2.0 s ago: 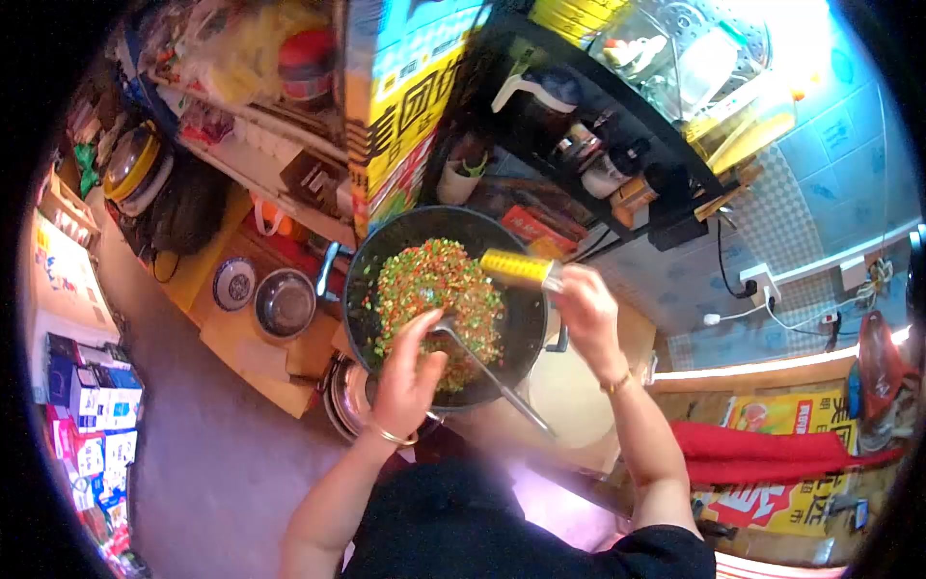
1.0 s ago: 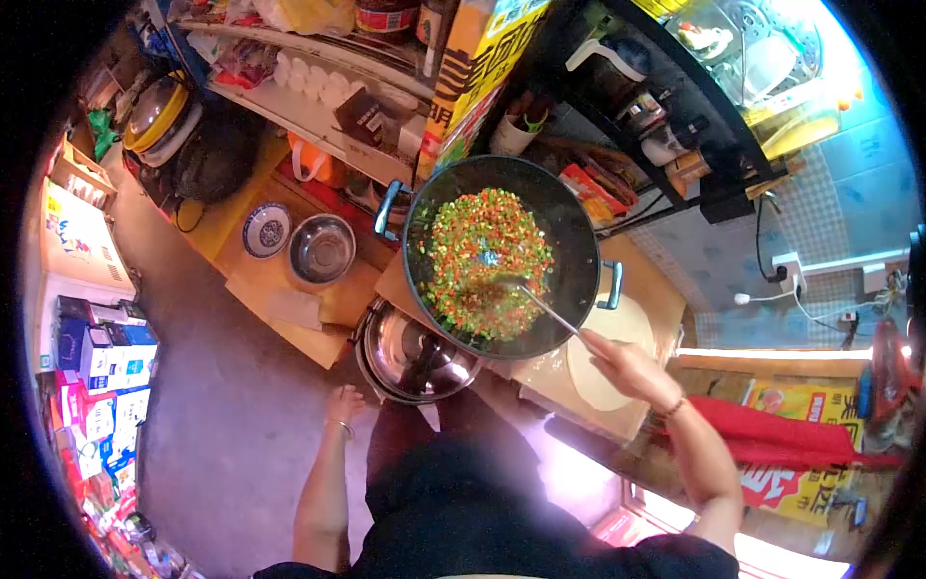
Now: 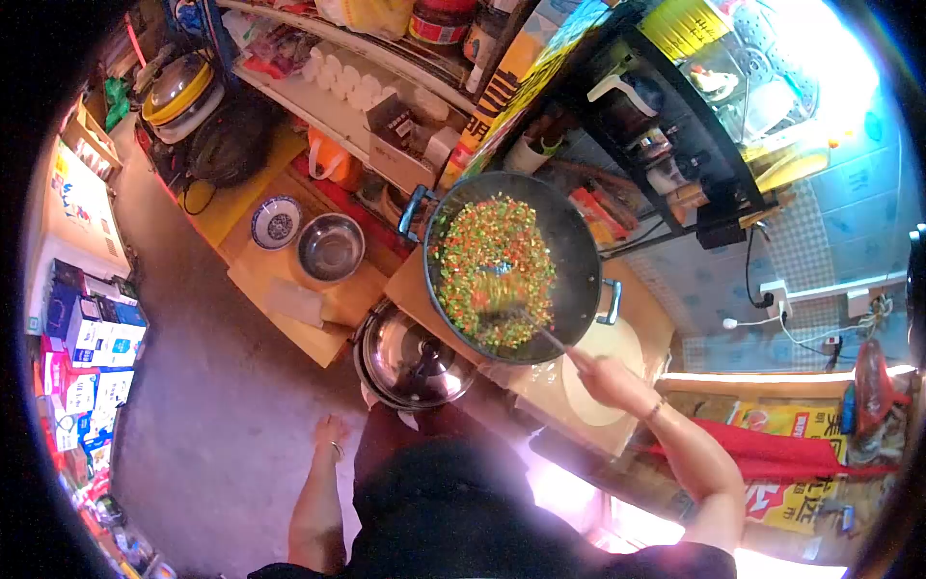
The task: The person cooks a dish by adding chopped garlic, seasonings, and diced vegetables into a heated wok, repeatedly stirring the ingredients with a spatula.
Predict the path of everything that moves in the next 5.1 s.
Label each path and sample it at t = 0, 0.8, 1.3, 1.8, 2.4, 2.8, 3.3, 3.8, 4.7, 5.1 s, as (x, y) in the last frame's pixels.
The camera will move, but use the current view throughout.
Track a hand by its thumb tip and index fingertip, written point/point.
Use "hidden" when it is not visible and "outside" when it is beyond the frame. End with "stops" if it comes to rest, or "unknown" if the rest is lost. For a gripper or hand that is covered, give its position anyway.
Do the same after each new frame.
long metal spatula: (544, 333) (576, 312) (566, 270) (523, 253) (572, 352) (528, 253) (539, 306) (568, 350) (545, 320) (551, 325)
left hand: (333, 414)/(338, 415) (336, 410)/(341, 412) (331, 417)/(337, 419) (325, 416)/(333, 417) (349, 382)/(353, 385) (322, 405)/(326, 406) (321, 384)/(327, 388) (314, 399)/(319, 403) (358, 364)/(366, 370) (328, 395)/(331, 398)
right hand: (586, 373)/(572, 350) (618, 346)/(597, 326) (603, 313)/(596, 292) (563, 287)/(551, 268) (626, 387)/(605, 364) (552, 304)/(547, 279) (565, 346)/(559, 322) (609, 392)/(595, 368) (572, 354)/(561, 333) (591, 366)/(580, 344)

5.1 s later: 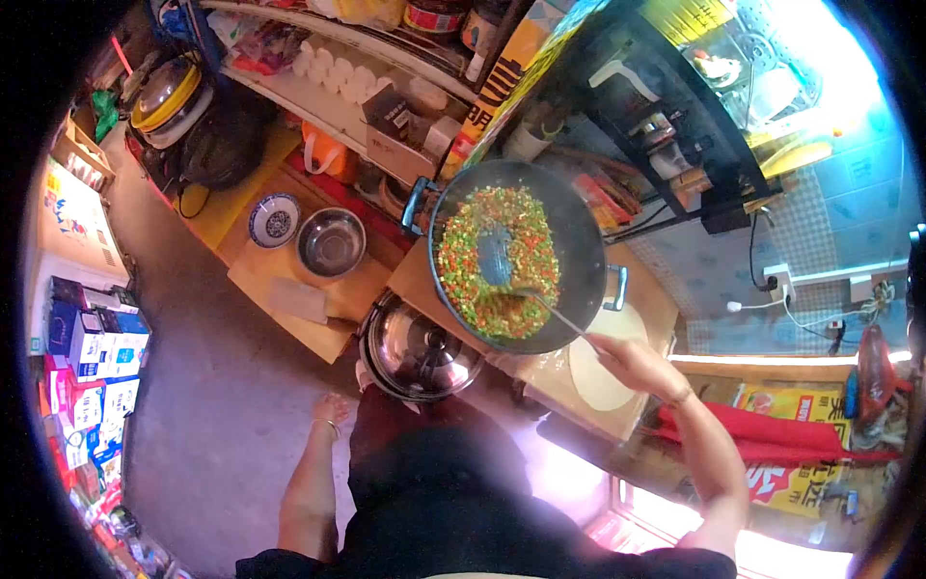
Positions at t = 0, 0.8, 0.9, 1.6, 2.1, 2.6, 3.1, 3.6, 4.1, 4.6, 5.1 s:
long metal spatula: (560, 316) (579, 337) (589, 352) (587, 277) (514, 263) (541, 320) (510, 288) (559, 327) (533, 254) (576, 306) (554, 304)
left hand: (336, 392)/(339, 395) (349, 382)/(353, 384) (342, 383)/(347, 387) (343, 384)/(349, 387) (401, 330)/(417, 332) (454, 312)/(478, 301) (451, 310)/(473, 299) (419, 201)/(409, 206) (427, 186)/(421, 184) (329, 379)/(339, 387) (327, 395)/(334, 396)
right hand: (601, 356)/(589, 333) (622, 370)/(608, 344) (631, 385)/(617, 365) (618, 330)/(614, 311) (559, 303)/(546, 279) (584, 355)/(576, 337) (548, 328)/(540, 312) (604, 372)/(591, 346) (556, 307)/(553, 281) (613, 344)/(603, 326) (595, 338)/(579, 322)

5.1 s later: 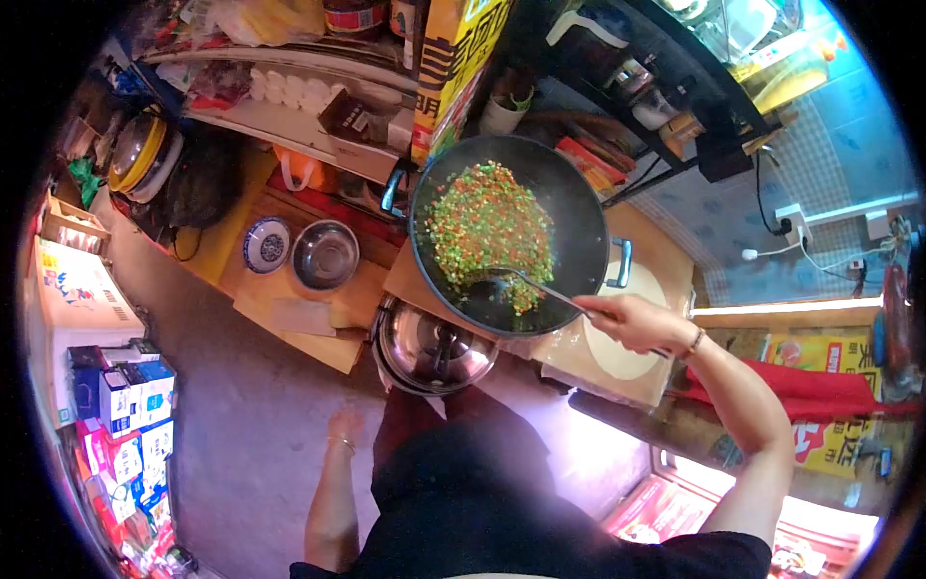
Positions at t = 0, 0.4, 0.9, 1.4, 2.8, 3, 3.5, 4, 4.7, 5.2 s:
long metal spatula: (544, 289) (504, 244) (546, 271) (521, 225) (526, 224) (536, 277) (598, 290) (598, 252) (568, 277) (539, 217)
right hand: (593, 321)/(576, 304) (522, 270)/(517, 253) (593, 320)/(580, 293) (554, 277)/(545, 251) (562, 273)/(551, 248) (583, 318)/(569, 296) (647, 322)/(627, 301) (614, 294)/(611, 279) (638, 312)/(615, 290) (573, 273)/(565, 244)

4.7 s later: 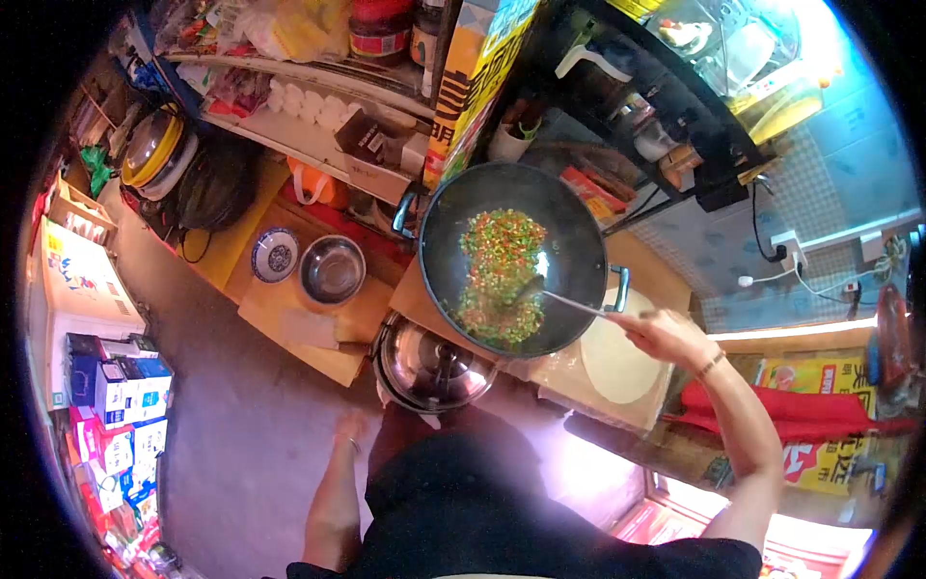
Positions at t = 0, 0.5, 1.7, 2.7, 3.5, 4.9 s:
long metal spatula: (567, 301) (541, 244) (567, 309) (546, 288) (574, 324) (526, 286)
right hand: (632, 336)/(611, 315) (572, 298)/(565, 270) (599, 344)/(588, 322) (574, 323)/(566, 302) (619, 359)/(603, 337) (585, 303)/(563, 288)

